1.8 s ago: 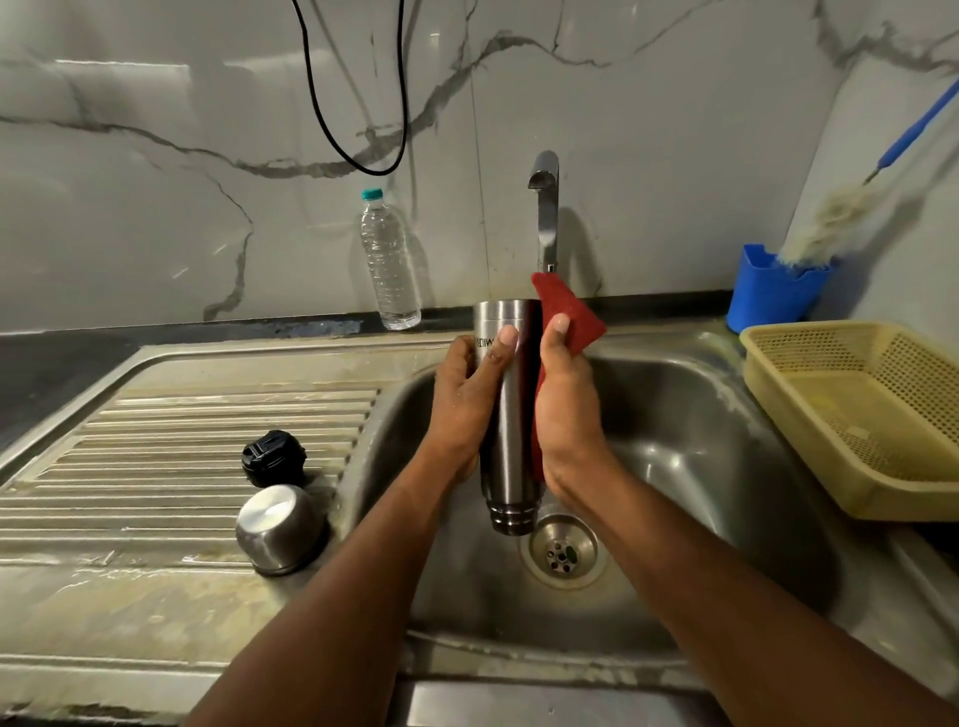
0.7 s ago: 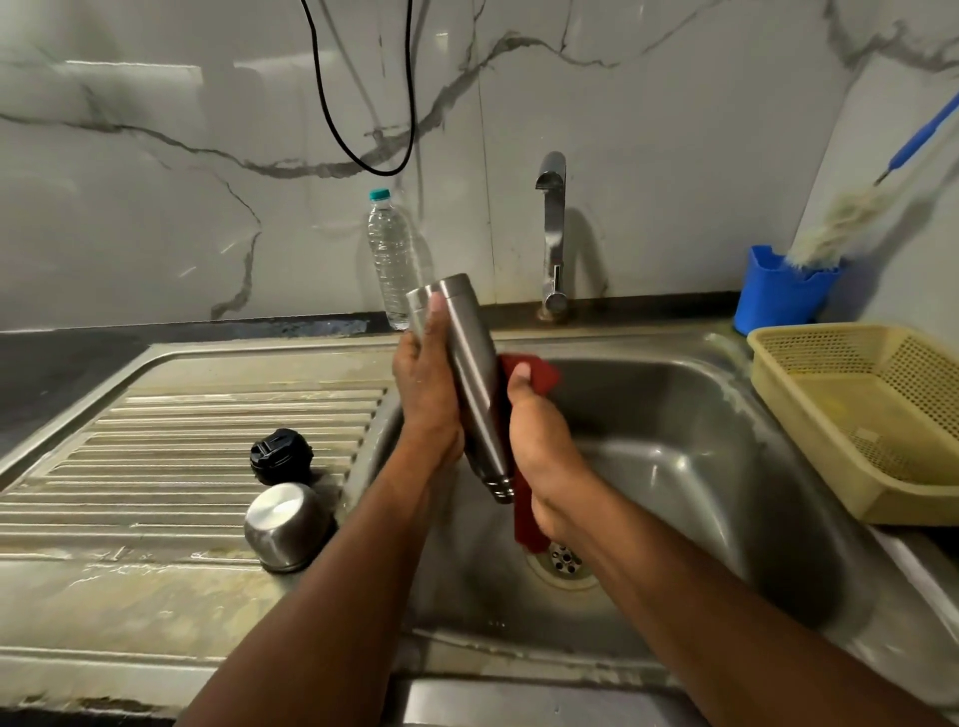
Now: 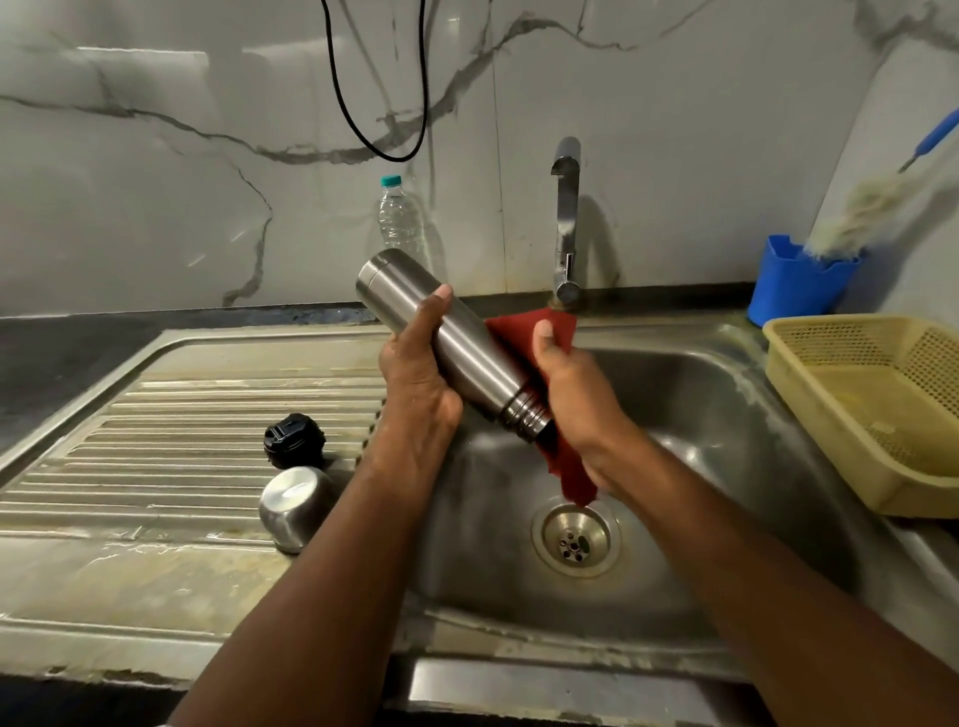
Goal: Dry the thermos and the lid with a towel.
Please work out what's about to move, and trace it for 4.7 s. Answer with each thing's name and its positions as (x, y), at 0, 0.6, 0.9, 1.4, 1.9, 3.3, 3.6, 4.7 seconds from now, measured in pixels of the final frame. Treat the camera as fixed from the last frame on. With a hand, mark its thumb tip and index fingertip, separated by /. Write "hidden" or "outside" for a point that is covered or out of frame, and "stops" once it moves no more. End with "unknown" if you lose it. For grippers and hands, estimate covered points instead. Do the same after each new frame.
steel thermos: (462, 345) (473, 350) (444, 350) (458, 353) (463, 346) (470, 340) (469, 340) (512, 372)
red towel: (539, 390) (544, 468) (488, 379) (544, 451) (527, 437) (533, 374) (561, 475) (549, 457)
left hand: (461, 297)/(444, 308) (472, 301)/(481, 304) (441, 310)/(404, 332) (454, 293)/(440, 316) (461, 290)/(406, 305) (475, 289)/(441, 300) (449, 297)/(466, 269) (530, 314)/(513, 295)
right hand: (537, 315)/(498, 356) (567, 320)/(503, 358) (483, 354)/(472, 346) (507, 347)/(492, 367) (495, 395)/(512, 352) (502, 438)/(545, 353) (498, 457)/(490, 404) (476, 437)/(519, 349)

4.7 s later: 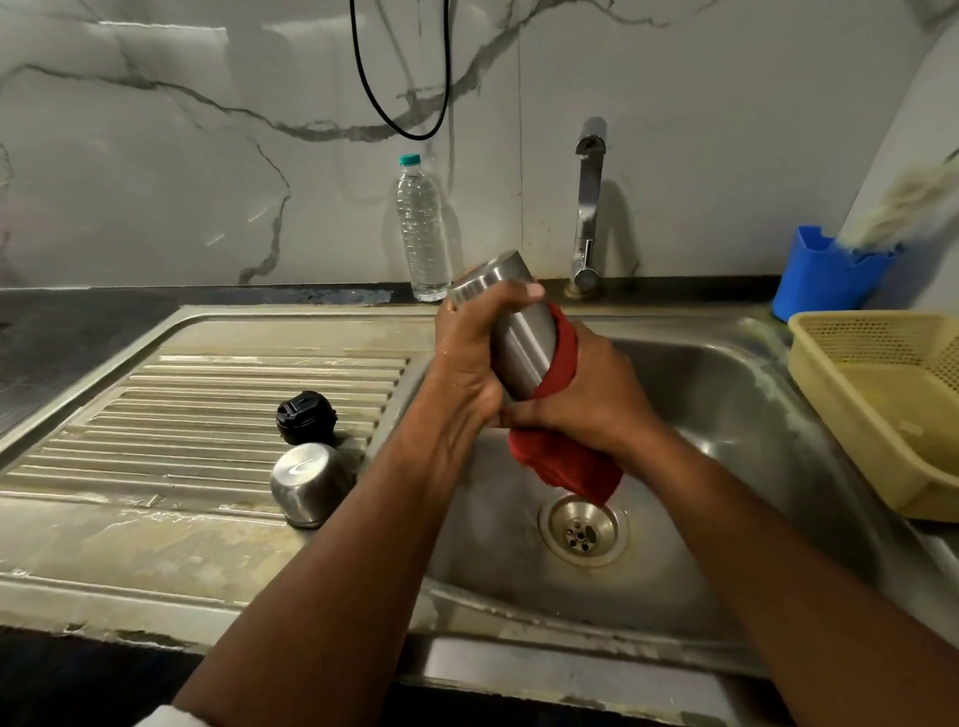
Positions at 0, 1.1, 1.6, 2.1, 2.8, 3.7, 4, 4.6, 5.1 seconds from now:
steel thermos: (526, 357) (525, 363) (565, 446) (512, 390) (514, 379) (497, 361) (502, 345) (517, 300) (571, 318)
red towel: (560, 444) (599, 462) (618, 464) (534, 379) (538, 394) (571, 475) (570, 462) (592, 426) (629, 389)
left hand: (548, 297)/(530, 279) (507, 247)/(493, 252) (568, 317)/(563, 330) (525, 302)/(495, 352) (518, 291)/(488, 339) (468, 270)/(450, 294) (491, 269)/(455, 283) (504, 262)/(446, 237) (532, 366)/(495, 308)
right hand: (488, 420)/(534, 334) (519, 440)/(521, 369) (545, 435)/(507, 385) (514, 426)/(547, 344) (498, 440)/(547, 357) (497, 443)/(535, 368) (501, 424)/(525, 371) (547, 384)/(553, 353) (622, 363)/(638, 326)

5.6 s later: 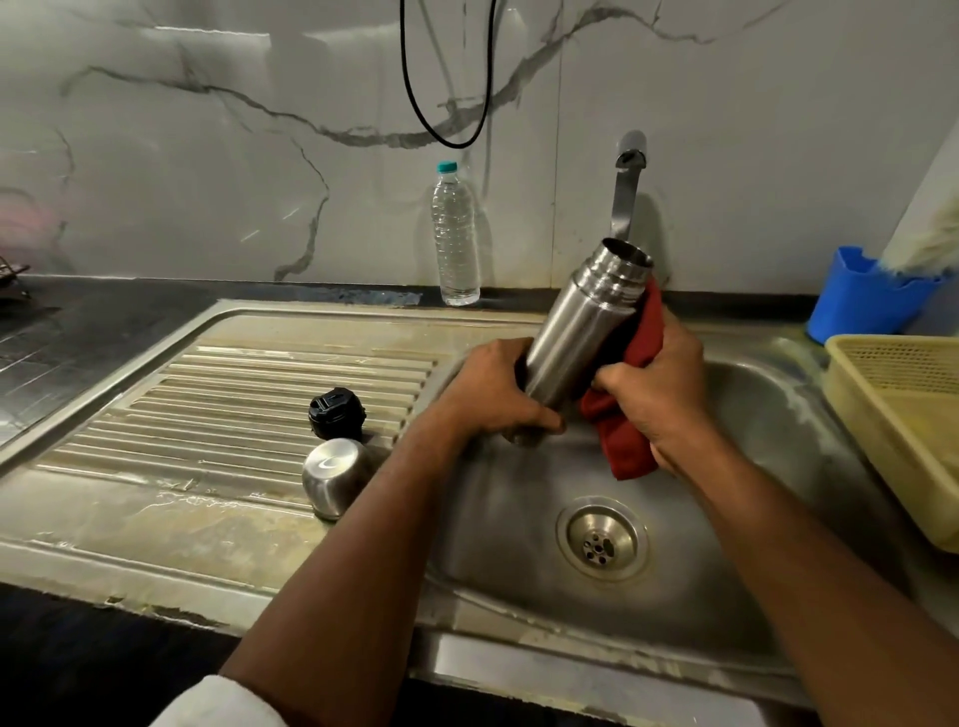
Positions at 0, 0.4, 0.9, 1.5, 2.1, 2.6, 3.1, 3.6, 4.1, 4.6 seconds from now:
steel thermos: (577, 336) (568, 283) (380, 266) (374, 284) stops
red towel: (625, 405) (612, 391) (611, 395) (603, 414) (594, 421) (601, 405) (588, 351) (569, 364) (582, 359) (551, 359)
black thermos stopper: (336, 414) (336, 414) (336, 414) (336, 414) (336, 414) (479, 345) (551, 367) (542, 373) (545, 363) (526, 366)
left hand: (555, 421)/(541, 361) (519, 370)/(498, 303) (414, 348)/(382, 298) (405, 356)/(376, 308) (383, 397)/(333, 370) (499, 381)/(482, 336) (575, 398)/(565, 358) (569, 394)/(563, 376) (569, 390)/(555, 354) (569, 385)/(544, 366)
right hand: (593, 378)/(607, 317) (586, 370)/(606, 336) (576, 387)/(601, 335) (571, 379)/(595, 350) (565, 382)/(581, 359) (600, 355)/(602, 346) (588, 367)/(579, 331) (591, 390)/(559, 338) (594, 376)/(573, 330) (584, 392)/(554, 317)

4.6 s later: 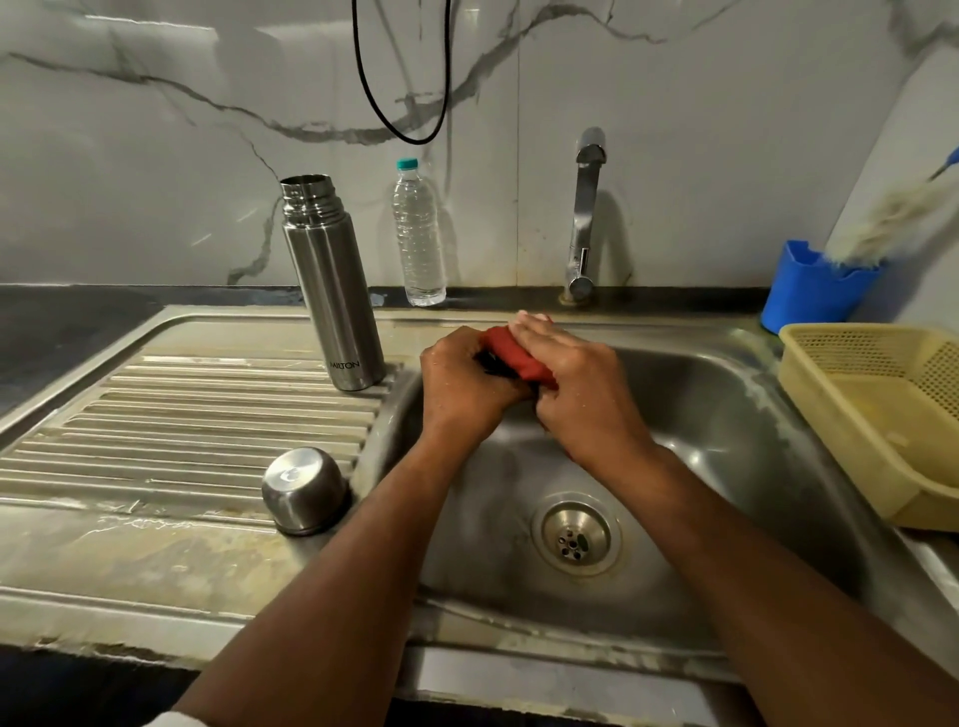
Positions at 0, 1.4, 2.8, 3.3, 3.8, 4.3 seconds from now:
red towel: (518, 357) (568, 407) (552, 352) (563, 358) (562, 406) (563, 407)
black thermos stopper: (494, 364) (535, 339) (526, 355) (522, 333) (527, 327) (538, 341)
left hand: (538, 382)/(512, 364) (545, 367)/(525, 308) (541, 381)/(508, 335) (546, 362)/(514, 316) (541, 355)/(522, 317) (554, 372)/(544, 328)
right hand: (552, 388)/(521, 314) (574, 359)/(548, 326) (566, 375)/(537, 293) (566, 358)/(556, 285) (565, 360)/(551, 303) (571, 356)/(568, 292)

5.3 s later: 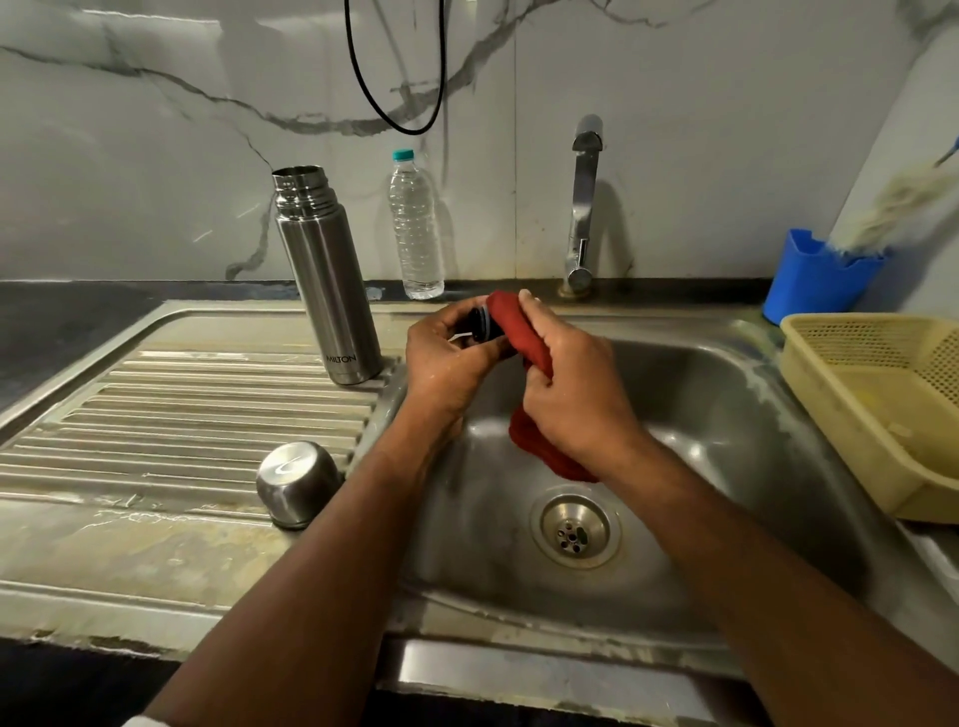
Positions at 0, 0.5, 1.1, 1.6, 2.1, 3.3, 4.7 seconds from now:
red towel: (529, 352) (539, 391) (582, 389) (573, 401) (586, 398) (558, 385) (569, 401)
black thermos stopper: (485, 324) (490, 319) (531, 331) (540, 346) (548, 335) (516, 321) (527, 332)
left hand: (521, 343)/(494, 306) (519, 338)/(497, 301) (540, 369)/(516, 306) (549, 376)/(534, 321) (558, 361)/(540, 317) (540, 345)/(509, 303) (523, 353)/(502, 310)
right hand: (530, 366)/(533, 280) (539, 367)/(541, 284) (576, 329)/(561, 301) (573, 349)/(554, 287) (587, 344)/(556, 278) (565, 340)/(554, 273) (568, 351)/(548, 285)

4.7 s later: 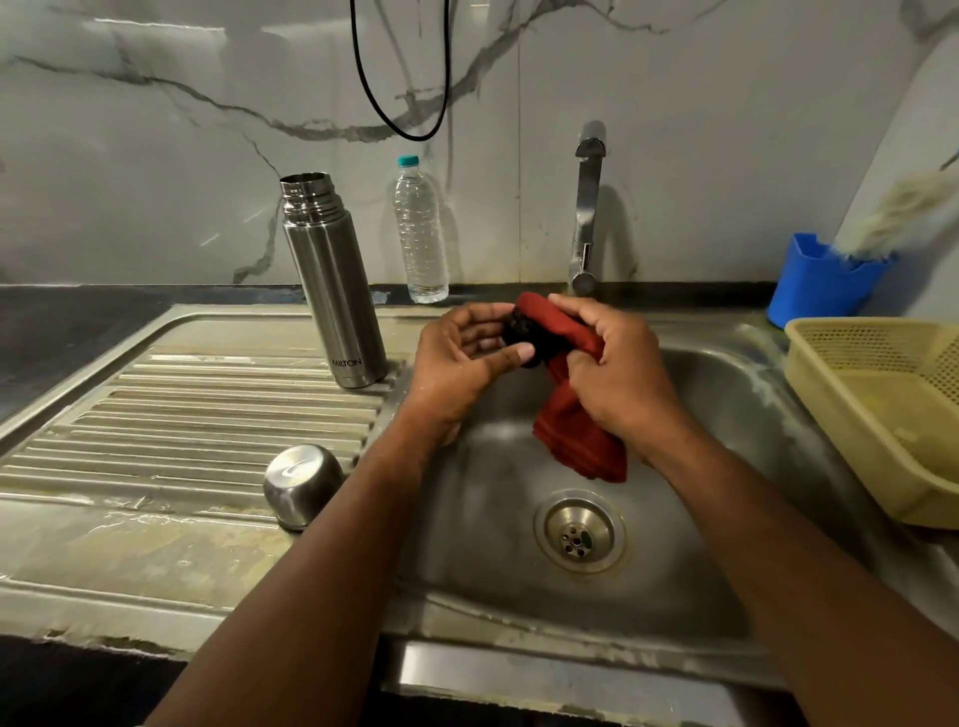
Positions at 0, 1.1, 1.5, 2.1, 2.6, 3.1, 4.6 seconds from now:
red towel: (572, 405) (568, 408) (558, 408) (553, 407) (571, 410) (556, 397) (545, 428)
black thermos stopper: (530, 336) (559, 329) (532, 328) (536, 328) (536, 340) (484, 335) hidden
steel cup lid: (304, 486) (304, 486) (304, 486) (304, 486) (304, 486) (304, 486) (379, 430)
left hand: (527, 357)/(506, 314) (551, 353)/(538, 314) (542, 352)/(521, 306) (548, 355)/(517, 307) (539, 370)/(511, 318) (499, 364)/(481, 315) (408, 449)/(363, 404)
right hand: (571, 355)/(552, 290) (577, 353)/(566, 300) (563, 356)/(550, 299) (568, 369)/(557, 319) (567, 367)/(549, 313) (559, 358)/(533, 310) (523, 377)/(511, 358)

